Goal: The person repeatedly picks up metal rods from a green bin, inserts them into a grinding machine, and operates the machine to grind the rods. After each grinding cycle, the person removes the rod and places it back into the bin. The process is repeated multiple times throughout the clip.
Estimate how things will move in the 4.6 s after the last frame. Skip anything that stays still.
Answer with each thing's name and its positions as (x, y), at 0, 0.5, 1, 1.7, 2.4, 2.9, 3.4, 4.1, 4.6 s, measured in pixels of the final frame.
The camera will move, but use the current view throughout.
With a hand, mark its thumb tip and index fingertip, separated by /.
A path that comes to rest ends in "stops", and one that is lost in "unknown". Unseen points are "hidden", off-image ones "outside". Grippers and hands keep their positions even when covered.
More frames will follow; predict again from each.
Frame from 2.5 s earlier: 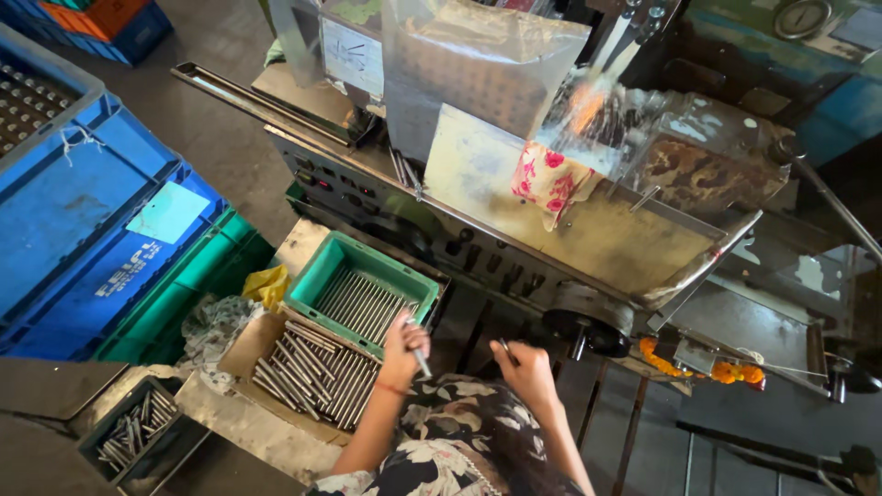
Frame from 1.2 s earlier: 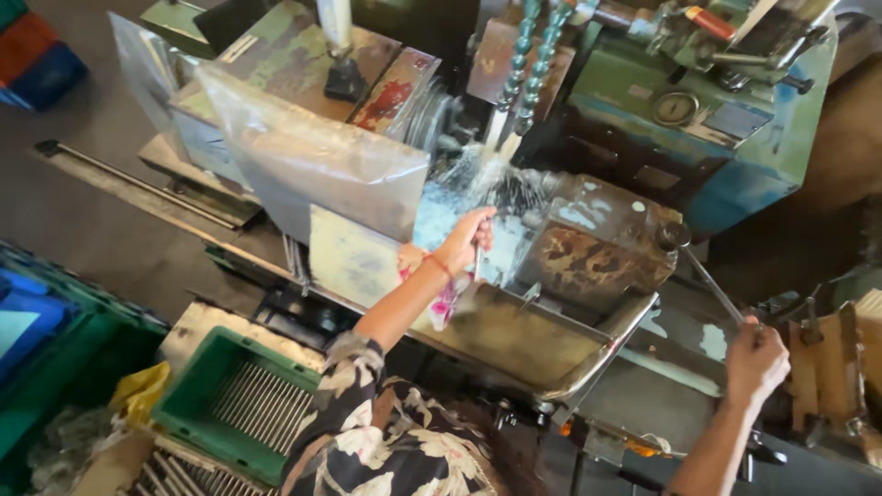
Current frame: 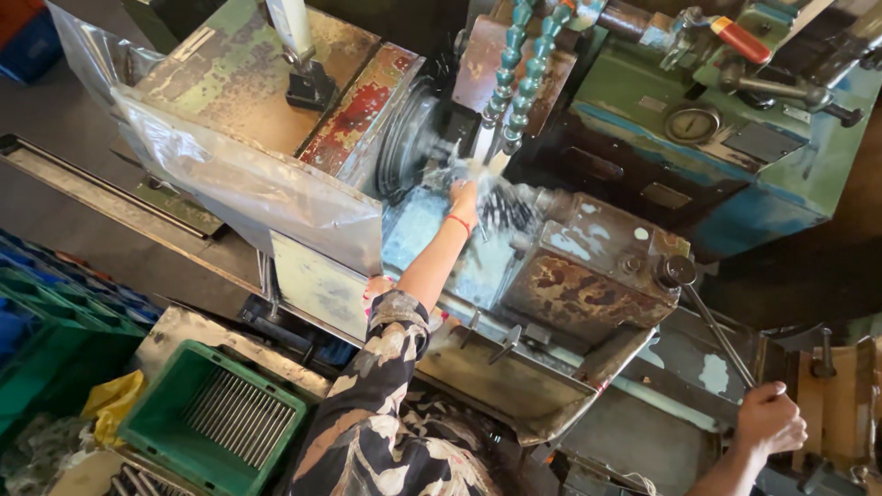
steel rod: (478, 223) (483, 220) (484, 207) (492, 181) (476, 175) (486, 175) (486, 175) hidden hidden
steel rod: hidden hidden (478, 177) (500, 179) (469, 177) (461, 196) (289, 352) (186, 443) outside
metal drive dog clamp: hidden hidden hidden (471, 158) (445, 156) (434, 153) hidden hidden hidden
metal drive dog clamp: hidden hidden (454, 164) (482, 156) (444, 169) (449, 156) (319, 329) (266, 402) (256, 411)
left hand: (481, 160)/(479, 171) (487, 164)/(482, 172) (483, 166)/(475, 158) (505, 165)/(487, 153) (483, 161)/(459, 151) (477, 171)/(470, 183) (335, 322)/(319, 332) (253, 380)/(251, 406) (235, 413)/(224, 438)
right hand: (783, 382)/(769, 396) (786, 383)/(770, 398) (776, 389)/(756, 406) (793, 382)/(779, 395) (770, 379)/(762, 400) (607, 474)/(596, 479) (542, 436)/(535, 429) (272, 392)/(272, 407) (264, 403)/(258, 411)

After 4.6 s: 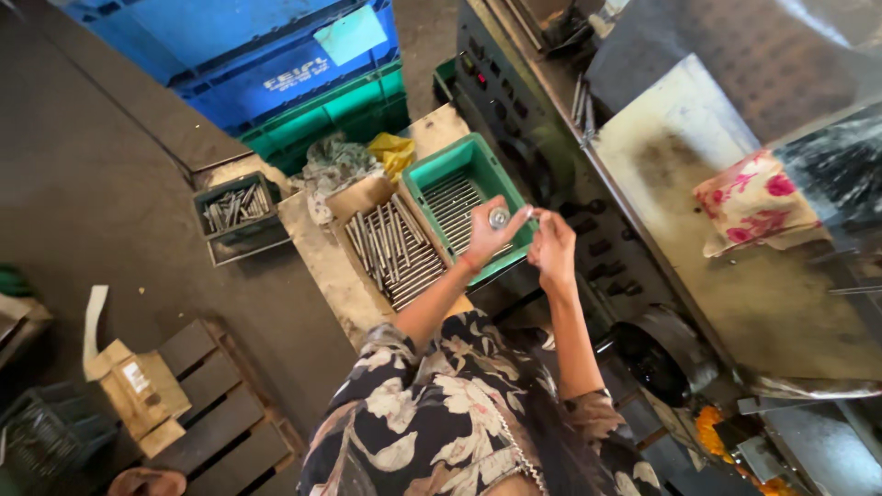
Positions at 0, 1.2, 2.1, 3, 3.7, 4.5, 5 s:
steel rod: (498, 219) (475, 235) stops
steel rod: hidden hidden (500, 229) (580, 270) (548, 292) (594, 278) (588, 293)
metal drive dog clamp: (532, 216) (650, 292) (576, 254) (588, 272) (601, 269) (610, 272) (628, 264)
left hand: (525, 207)/(501, 221) (425, 249)/(424, 252) (505, 229)/(506, 231) (597, 294)/(596, 274) (618, 273)/(600, 276) (631, 295)/(614, 291) (648, 282)/(635, 283)
right hand: (545, 213)/(531, 218) (667, 311)/(666, 312) (600, 272)/(602, 267) (615, 277)/(597, 292) (614, 291)/(624, 289) (633, 308)/(635, 300) (652, 311)/(643, 311)

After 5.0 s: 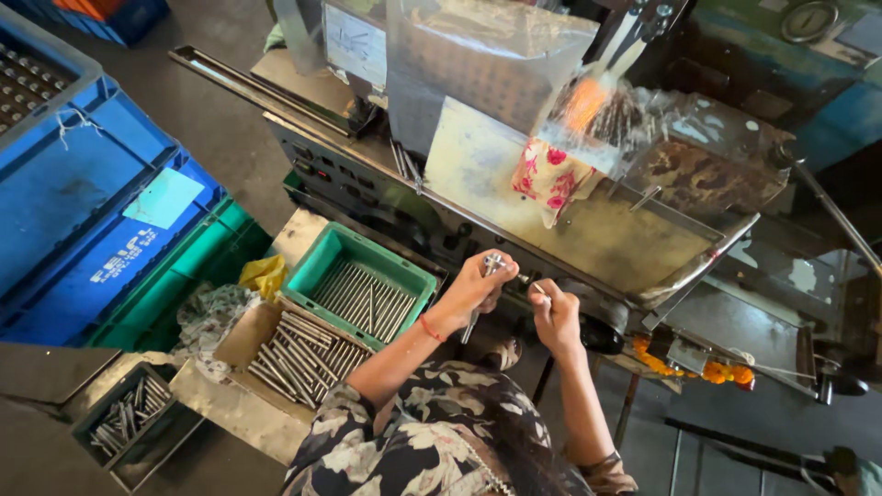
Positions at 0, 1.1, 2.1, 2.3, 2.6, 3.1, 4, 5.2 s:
steel rod: hidden hidden hidden hidden hidden hidden (592, 109) (576, 96)
steel rod: (477, 303) (495, 307) (593, 138) (583, 133) (586, 133) (582, 138) (588, 109) (586, 94)
metal drive dog clamp: hidden hidden hidden hidden hidden hidden (583, 84) (553, 84)
metal drive dog clamp: (495, 263) (527, 272) hidden hidden hidden hidden (574, 85) (562, 82)
long metal tailstock lever: (838, 218) (838, 218) (817, 211) (815, 217) (815, 218) stops
left hand: (513, 269)/(507, 275) (545, 282)/(536, 279) (610, 94)/(597, 96) (602, 82)/(587, 84) (598, 83)/(588, 83) (587, 90)/(569, 84) (611, 76)/(596, 78) (594, 78)/(565, 73)
right hand: (533, 289)/(531, 292) (543, 324)/(565, 330) (860, 231)/(874, 262) (860, 244)/(852, 273) (873, 252)/(854, 287) (873, 259)/(857, 284) outside/(867, 287) (861, 259)/(853, 287)

